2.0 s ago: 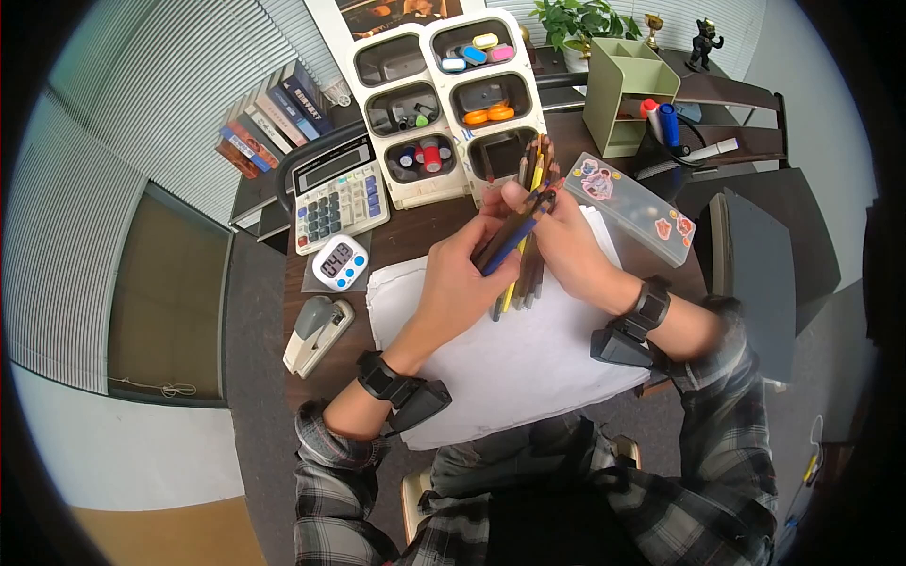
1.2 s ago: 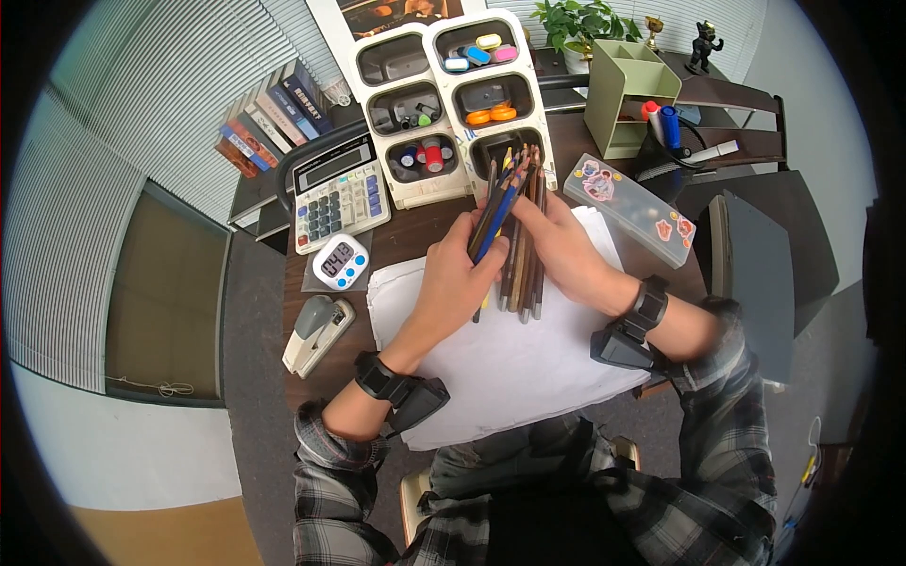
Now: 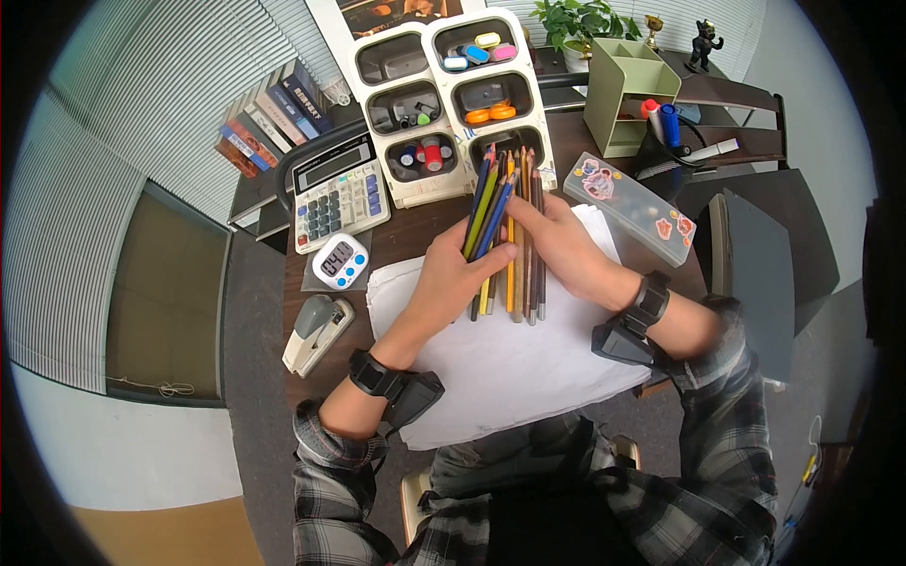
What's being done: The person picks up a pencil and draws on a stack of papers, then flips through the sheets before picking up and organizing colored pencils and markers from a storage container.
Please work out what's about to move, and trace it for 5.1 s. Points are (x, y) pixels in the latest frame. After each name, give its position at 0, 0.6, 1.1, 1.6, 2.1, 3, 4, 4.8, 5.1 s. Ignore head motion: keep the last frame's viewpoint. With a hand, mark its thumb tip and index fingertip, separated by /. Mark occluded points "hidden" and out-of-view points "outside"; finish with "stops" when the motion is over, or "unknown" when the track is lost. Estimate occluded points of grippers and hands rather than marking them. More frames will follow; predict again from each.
bunch of multicolored pencils: (484, 229) (476, 241) (473, 244) (471, 245) (468, 247) (465, 251) stops
left hand: (512, 251)/(502, 236) (509, 248)/(506, 233) (504, 256)/(503, 235) (508, 249)/(501, 233) (501, 238)/(496, 228) (502, 234)/(497, 232) (509, 246)/(500, 233) (495, 233)/(489, 235) (506, 241)/(497, 244)
right hand: (509, 195)/(493, 210) (503, 204)/(494, 213) (500, 209)/(496, 215) (504, 201)/(501, 214) (505, 196)/(499, 206) (496, 213)/(502, 223) (492, 226)/(496, 231) (497, 210)/(491, 227) (494, 220)/(489, 228)

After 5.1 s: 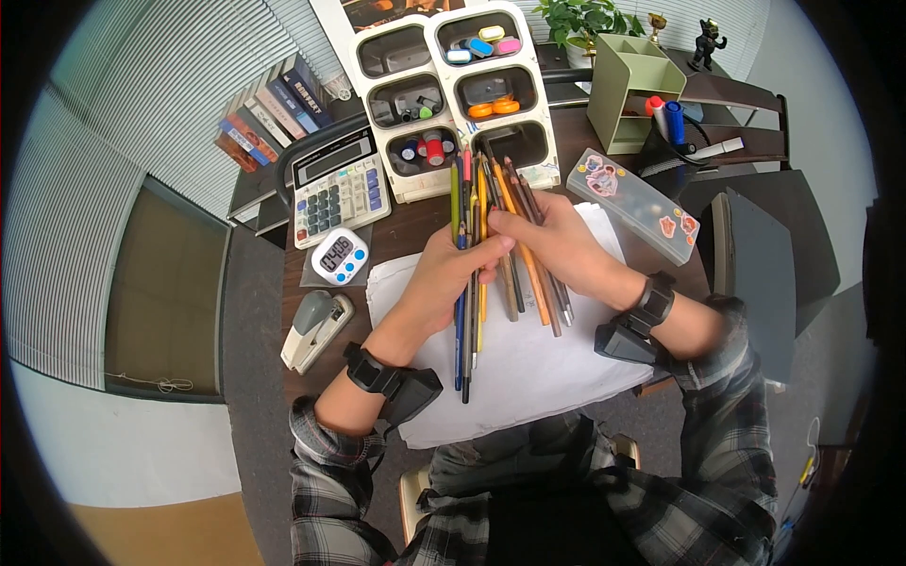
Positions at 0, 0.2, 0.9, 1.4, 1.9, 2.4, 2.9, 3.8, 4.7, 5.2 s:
bunch of multicolored pencils: (467, 252) (468, 252) (457, 239) (420, 233) (420, 241) (412, 235) (406, 237) (342, 216) (452, 202) (431, 216)
bunch of brown and orange pencils: (528, 243) (530, 240) (532, 236) (531, 236) (514, 284) (486, 332) (502, 284) (574, 189) (537, 187) (511, 254)
long gray pencil: hidden hidden (471, 338) (473, 366) (490, 407) (488, 410) (529, 375) hidden hidden hidden
left hand: (508, 237)/(499, 240) (506, 233)/(502, 233) (465, 202)/(473, 222) (419, 182)/(427, 210) (412, 182)/(421, 211) (410, 185)/(418, 207) (392, 180)/(401, 201) (367, 183)/(359, 185) (489, 219)/(478, 226) (462, 205)/(467, 216)
right hand: (497, 215)/(491, 224) (500, 213)/(488, 221) (509, 193)/(495, 196) (489, 220)/(494, 220) (476, 294)/(498, 290) (488, 357)/(498, 336) (507, 313)/(509, 292) (531, 170)/(551, 179) (503, 203)/(508, 186) (491, 259)/(489, 259)

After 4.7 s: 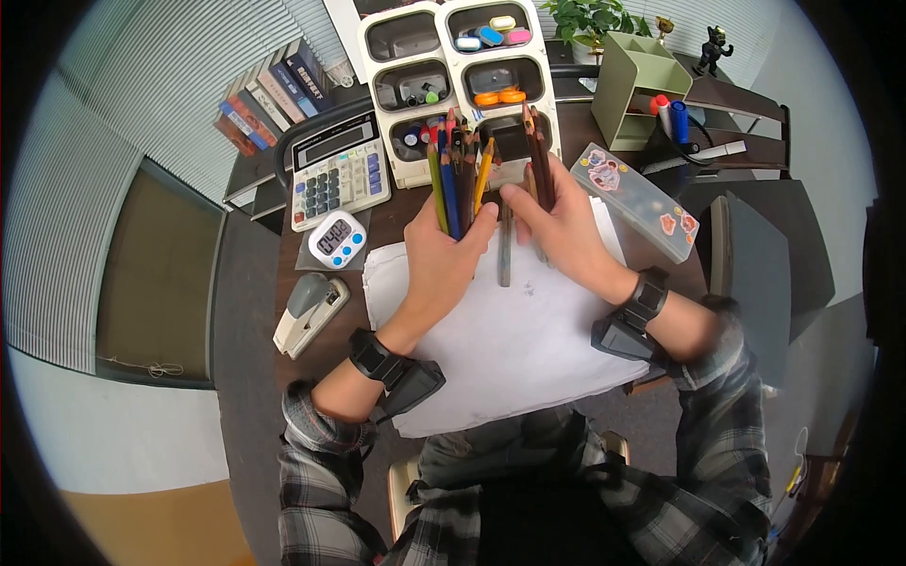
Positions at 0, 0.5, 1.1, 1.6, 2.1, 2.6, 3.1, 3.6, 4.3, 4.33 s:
bunch of multicolored pencils: (456, 187) (434, 200) (441, 205) (429, 206) (439, 212) (425, 210) (398, 210) (436, 210) (424, 206) (424, 207)
bunch of brown and orange pencils: (541, 177) (513, 241) (515, 241) (508, 238) (512, 247) (509, 244) (512, 252) (509, 251) (516, 244) (516, 244)
left hand: (492, 206)/(481, 212) (466, 190)/(470, 202) (475, 192)/(481, 206) (451, 179)/(459, 196) (471, 190)/(472, 201) (442, 178)/(454, 187) (401, 166)/(406, 186) (469, 191)/(472, 196) (460, 182)/(458, 181) (461, 183)/(459, 181)
right hand: (507, 190)/(512, 174) (493, 246)/(490, 246) (493, 234)/(485, 244) (490, 220)/(473, 229) (484, 227)/(472, 238) (486, 222)/(482, 238) (484, 227)/(479, 242) (486, 229)/(476, 244) (482, 236)/(478, 250) (482, 237)/(477, 250)

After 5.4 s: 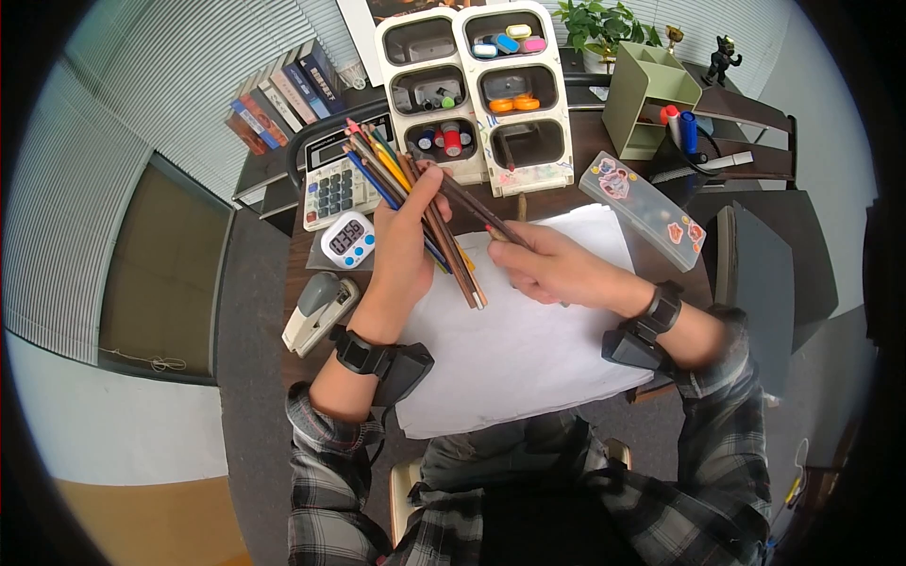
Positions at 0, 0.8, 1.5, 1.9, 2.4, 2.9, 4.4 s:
bunch of multicolored pencils: (411, 207) (397, 202) (383, 198) (383, 194) (400, 189) (428, 179) (460, 177)
bunch of brown and orange pencils: (498, 229) (524, 262) (550, 216) hidden hidden hidden hidden
thick gray-brown blending stump: hidden (521, 239) (521, 239) (532, 241) (546, 189) (511, 171) (555, 175)
left hand: (433, 170)/(435, 169) (404, 161)/(408, 159) (394, 165)/(398, 169) (412, 164)/(407, 167) (441, 181)/(432, 178) (467, 187)/(448, 182) (482, 198)/(464, 194)
right hand: (493, 248)/(503, 261) (492, 250)/(502, 271) (525, 185)/(528, 221) (521, 238)/(547, 238) (525, 201)/(540, 186) (519, 178)/(515, 149) (529, 178)/(535, 188)

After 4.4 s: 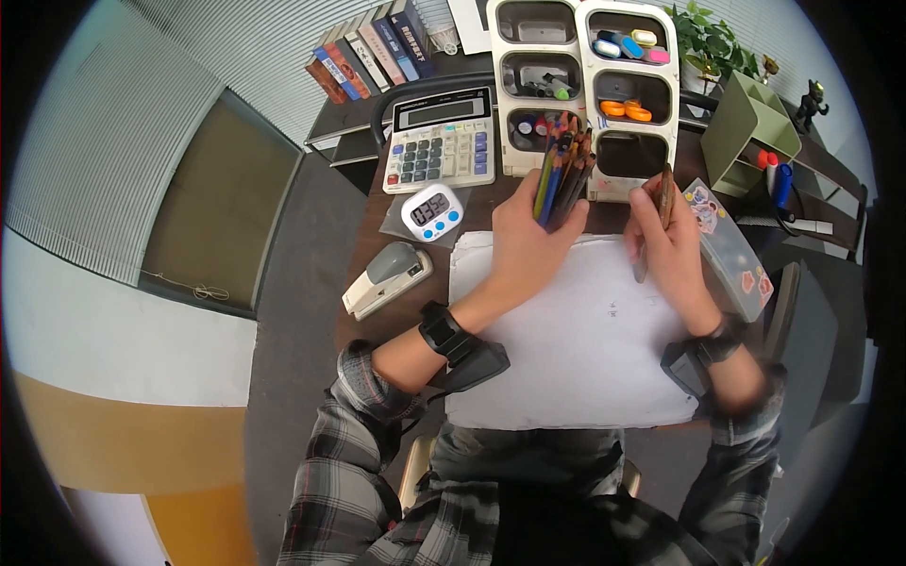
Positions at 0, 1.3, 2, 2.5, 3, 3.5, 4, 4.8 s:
bunch of multicolored pencils: (562, 175) (563, 182) (571, 184) (575, 205) stops
thick gray-brown blending stump: (664, 204) (644, 210) (637, 203) (619, 210) (619, 231) (627, 228) (630, 227) (636, 228)
left hand: (580, 203)/(562, 194) (592, 214)/(583, 208) (598, 219)/(593, 188) (598, 225)/(596, 209) (594, 223)/(596, 214) (594, 233)/(601, 227) (591, 232)/(597, 222) (591, 220)/(592, 208)
right hand: (632, 194)/(634, 205) (618, 205)/(616, 212) (606, 191)/(584, 187) (589, 201)/(575, 188) (594, 197)/(582, 191) (589, 200)/(580, 192) (598, 193)/(582, 188) (599, 195)/(585, 202)

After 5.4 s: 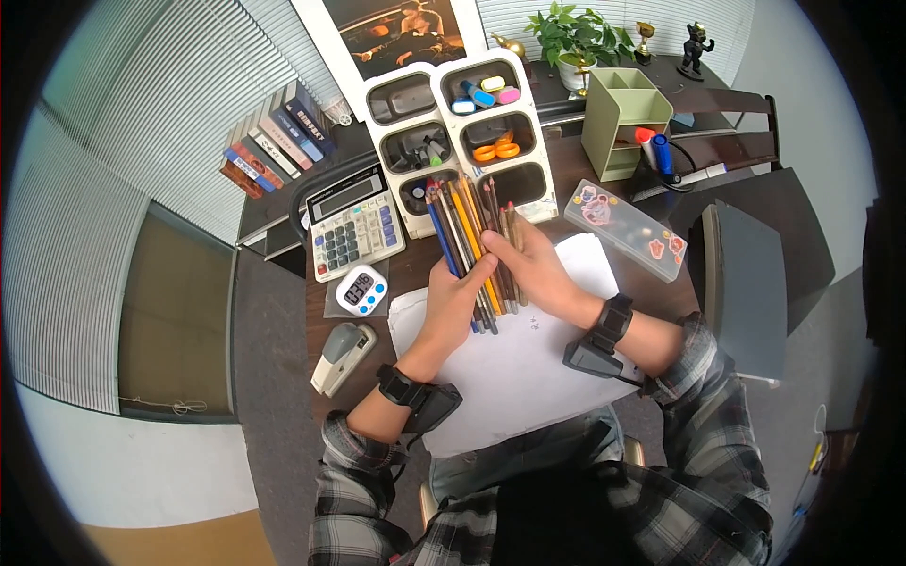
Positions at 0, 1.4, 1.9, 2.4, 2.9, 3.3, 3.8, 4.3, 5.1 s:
bunch of multicolored pencils: (471, 252) (477, 255) (480, 255) (480, 256) (478, 255) (481, 257) (484, 257) (490, 260) (492, 262)
left hand: (491, 257)/(489, 244) (492, 260)/(491, 245) (493, 258)/(493, 245) (493, 260)/(495, 249) (491, 260)/(496, 252) (493, 262)/(500, 252) (490, 260)/(498, 254) (495, 267)/(503, 255) (497, 265)/(506, 254)

